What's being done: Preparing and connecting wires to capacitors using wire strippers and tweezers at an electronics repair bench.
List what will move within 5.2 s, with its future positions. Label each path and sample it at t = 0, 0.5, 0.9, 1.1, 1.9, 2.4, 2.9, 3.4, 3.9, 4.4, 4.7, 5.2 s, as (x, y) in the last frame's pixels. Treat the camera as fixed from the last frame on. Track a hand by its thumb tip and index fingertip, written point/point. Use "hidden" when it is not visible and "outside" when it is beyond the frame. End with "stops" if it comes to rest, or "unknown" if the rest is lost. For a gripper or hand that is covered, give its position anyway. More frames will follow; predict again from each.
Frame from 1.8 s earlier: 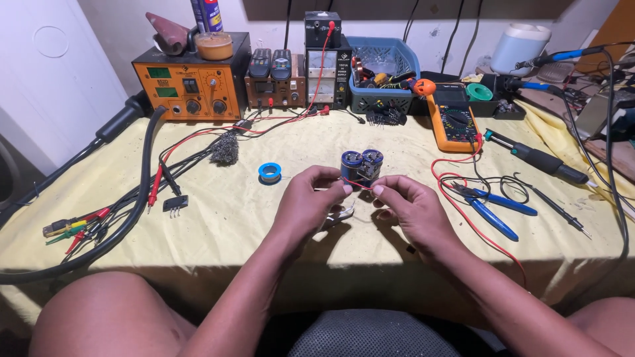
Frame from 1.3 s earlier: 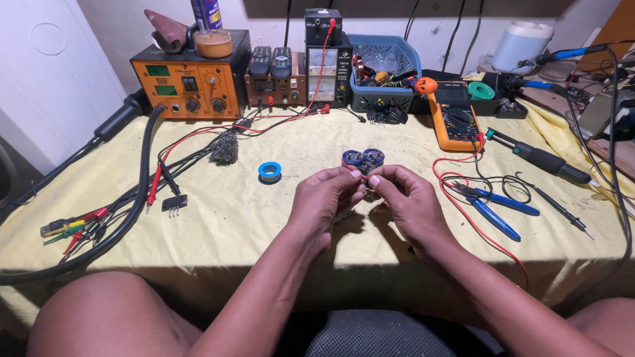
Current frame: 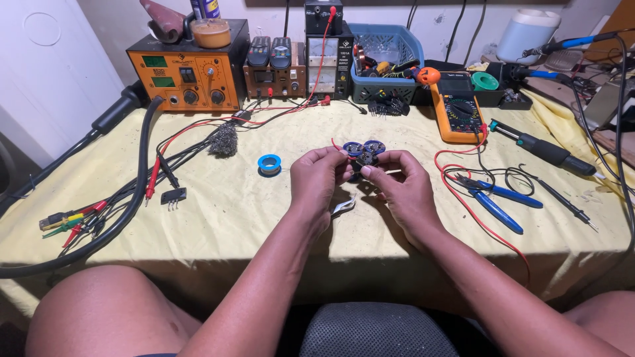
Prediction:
right hand: (356, 169)/(370, 160) (359, 171)/(384, 137) (362, 173)/(377, 140) stops

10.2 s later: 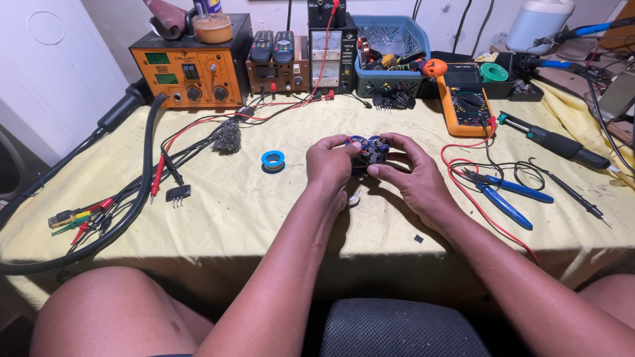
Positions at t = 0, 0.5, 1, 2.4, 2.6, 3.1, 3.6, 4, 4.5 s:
short red wire: (353, 143) (353, 143) (353, 142) (356, 143) (356, 144) (349, 140) (334, 143) (344, 147) (351, 137)
left hand: (365, 145)/(348, 137) (364, 145)/(349, 137) (363, 144)/(348, 138) (364, 143)/(349, 137) (366, 144)/(350, 137) (357, 144)/(342, 140) (336, 158)/(334, 148) (348, 156)/(342, 150) (357, 148)/(349, 141)
right hand: (367, 168)/(381, 134) (369, 165)/(384, 133) (367, 167)/(381, 135) (370, 164)/(382, 134) (370, 165)/(383, 133) (368, 166)/(383, 133) (393, 143)/(402, 124) (450, 160)/(446, 151) (362, 180)/(378, 129)

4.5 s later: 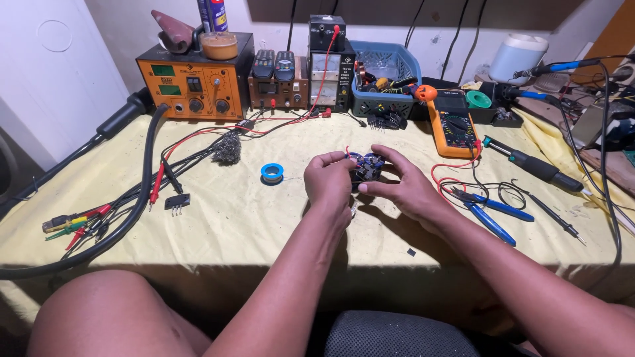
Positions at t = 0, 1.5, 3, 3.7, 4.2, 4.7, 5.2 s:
right hand: (359, 193)/(374, 147) (355, 188)/(369, 149) (355, 181)/(365, 151) stops

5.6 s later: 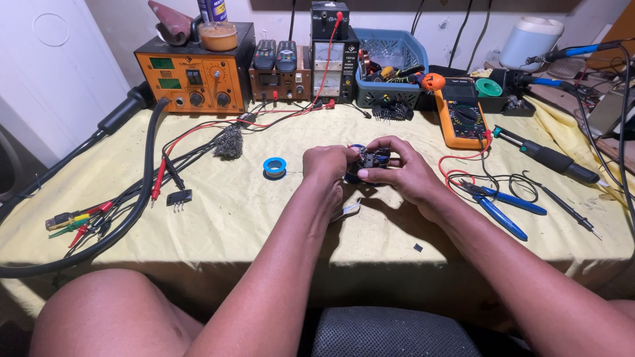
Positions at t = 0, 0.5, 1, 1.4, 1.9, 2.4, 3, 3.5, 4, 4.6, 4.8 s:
short red wire: (352, 148) (354, 147) (351, 140) (348, 131) (361, 132) (383, 141) (396, 145) (402, 150) (404, 154) (404, 160) (404, 163)
blue-handled flush cutters: (497, 204) (497, 204) (497, 204) (497, 204) (495, 204) (544, 205) (466, 173) (450, 174) (453, 178) (453, 183) (455, 186)
left hand: (361, 155)/(354, 152) (368, 152)/(360, 148) (361, 150)/(355, 143) (355, 142)/(349, 135) (363, 144)/(361, 138) (383, 153)/(382, 149) (396, 158)/(395, 151) (399, 162)/(399, 157) (400, 166)/(400, 162) (399, 169)/(402, 167) (398, 170)/(403, 170)
right hand: (359, 177)/(367, 147) (358, 178)/(367, 148) (359, 178)/(368, 147) (366, 185)/(376, 137) (496, 215)/(504, 193) (549, 204)/(544, 190) (476, 157)/(453, 187) (448, 152)/(437, 183) (448, 155)/(454, 200) (462, 172)/(451, 200) (459, 171)/(433, 204)

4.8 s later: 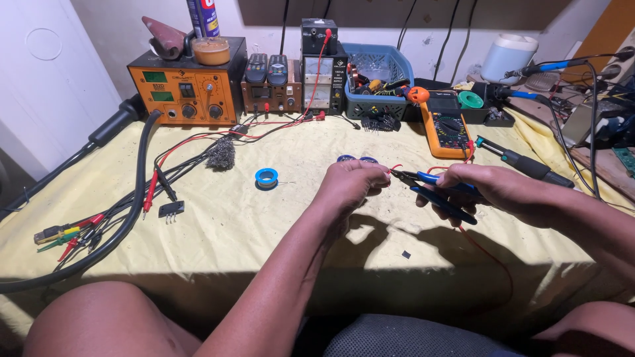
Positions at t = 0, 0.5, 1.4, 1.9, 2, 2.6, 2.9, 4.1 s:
short red wire: (392, 170) (393, 175) (388, 186) (399, 182) (395, 183) (405, 192) (402, 197) (326, 161)
yellow and black wire strippers: (390, 87) (390, 87) (390, 87) (390, 87) (390, 87) (390, 87) (390, 87) (385, 72)
left hand: (386, 176)/(391, 176) (383, 181)/(392, 182) (385, 197)/(388, 190) (398, 187)/(386, 178) (391, 187)/(381, 178) (400, 196)/(397, 195) (400, 201)/(399, 200) (322, 165)/(324, 172)
right hand: (442, 177)/(420, 208) (420, 180)/(428, 217) (426, 188)/(431, 213) (421, 182)/(429, 169) (426, 168)/(416, 158) (409, 184)/(403, 186) (405, 191)/(406, 201) (391, 76)/(408, 77)

